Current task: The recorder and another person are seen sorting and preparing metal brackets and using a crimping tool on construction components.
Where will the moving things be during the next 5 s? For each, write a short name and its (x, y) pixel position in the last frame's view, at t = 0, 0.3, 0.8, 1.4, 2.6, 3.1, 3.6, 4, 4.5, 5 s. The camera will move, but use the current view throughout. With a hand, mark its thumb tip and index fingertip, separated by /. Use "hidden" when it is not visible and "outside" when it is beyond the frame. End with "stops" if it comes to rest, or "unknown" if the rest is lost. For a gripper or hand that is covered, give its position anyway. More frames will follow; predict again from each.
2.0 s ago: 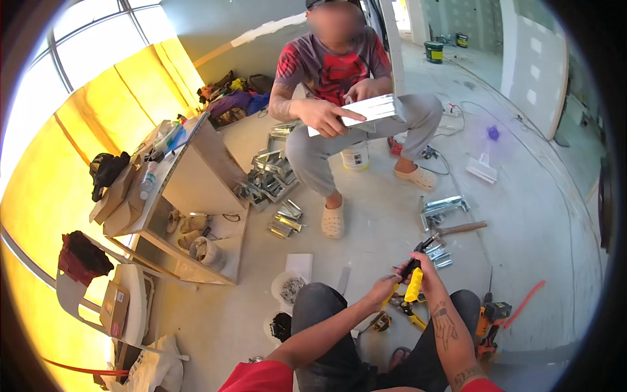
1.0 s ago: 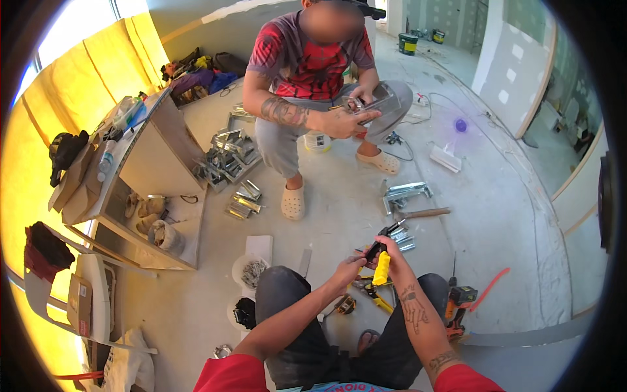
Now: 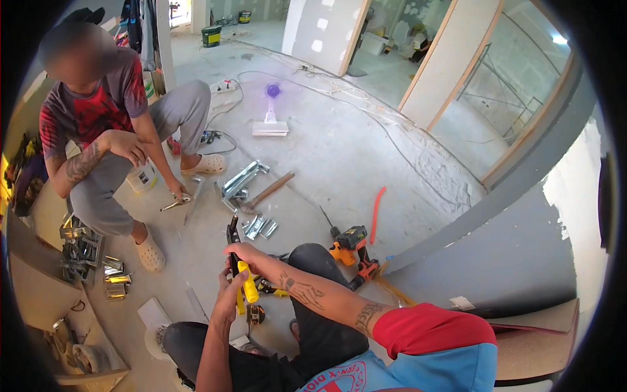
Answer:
yellow-handled hand rivet gun: (240, 265) (239, 263) (238, 262) (236, 262) (237, 265) (267, 233) (265, 229) stops
left hand: (242, 269)/(232, 267) (231, 267)/(234, 271) (230, 269)/(233, 270) (230, 269)/(232, 269) (229, 270)/(234, 271) (184, 211)/(132, 213) (210, 240)/(153, 249) (199, 241)/(149, 261) (196, 240)/(147, 267) (194, 239)/(145, 268)
right hand: (224, 247)/(227, 251) (224, 247)/(227, 253) (225, 248)/(227, 253) (223, 246)/(224, 252) (223, 249)/(225, 256) (256, 207)/(251, 212) (257, 203)/(258, 209) stops

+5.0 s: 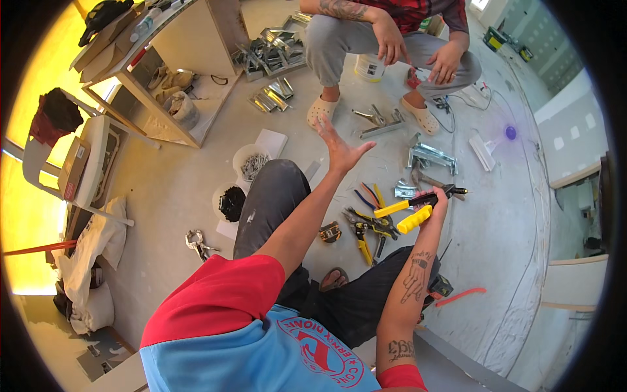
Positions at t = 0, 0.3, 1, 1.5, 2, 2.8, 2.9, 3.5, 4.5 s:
yellow-handled hand rivet gun: (420, 205) (419, 205) (414, 206) (405, 204) (382, 201) (382, 199) (382, 200) (395, 199) (391, 198)
right hand: (436, 185)/(432, 188) (434, 185)/(430, 188) (430, 184)/(425, 188) (422, 183)/(415, 186) (386, 178)/(380, 185) (382, 177)/(378, 182) (383, 177)/(379, 182) (408, 177)/(403, 181) (405, 178)/(401, 182)

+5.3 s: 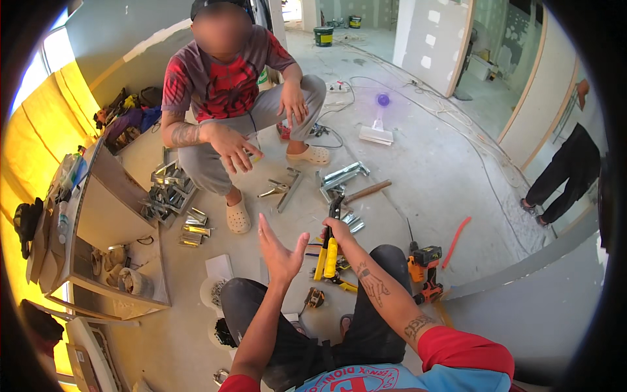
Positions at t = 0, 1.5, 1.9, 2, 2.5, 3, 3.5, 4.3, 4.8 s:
left hand: (306, 233)/(261, 215) (338, 254)/(314, 237) (333, 254)/(309, 238) (341, 253)/(319, 234) (336, 254)/(318, 242) stops
right hand: (324, 217)/(324, 223) (316, 227)/(316, 233) (312, 227)/(312, 233) (319, 226)/(320, 230) (315, 230)/(315, 235) stops

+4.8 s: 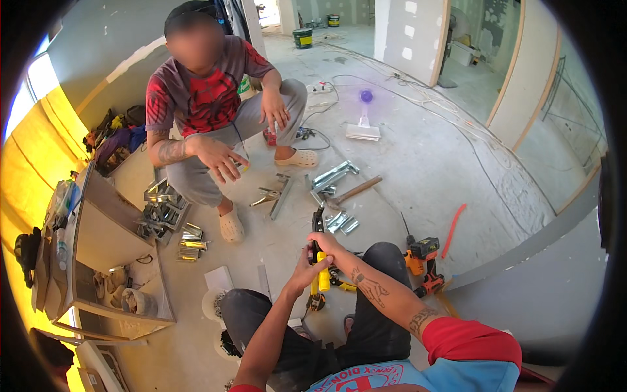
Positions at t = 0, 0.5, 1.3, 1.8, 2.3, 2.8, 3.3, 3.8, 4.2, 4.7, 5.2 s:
yellow-handled hand rivet gun: (319, 252) (319, 251) (358, 248) (346, 254) (348, 262) (325, 248) (325, 253) stops
left hand: (330, 257)/(312, 244) (331, 255)/(313, 243) (223, 317)/(220, 278) (261, 270)/(253, 250) (274, 283)/(273, 282) (338, 265)/(312, 240) (331, 254)/(321, 253) stops
right hand: (309, 234)/(309, 239) (309, 232)/(310, 237) (351, 229)/(339, 222) (333, 238)/(330, 229) (339, 240)/(343, 238) (313, 230)/(314, 236) (314, 236)/(318, 243) (311, 237)/(314, 243) stops

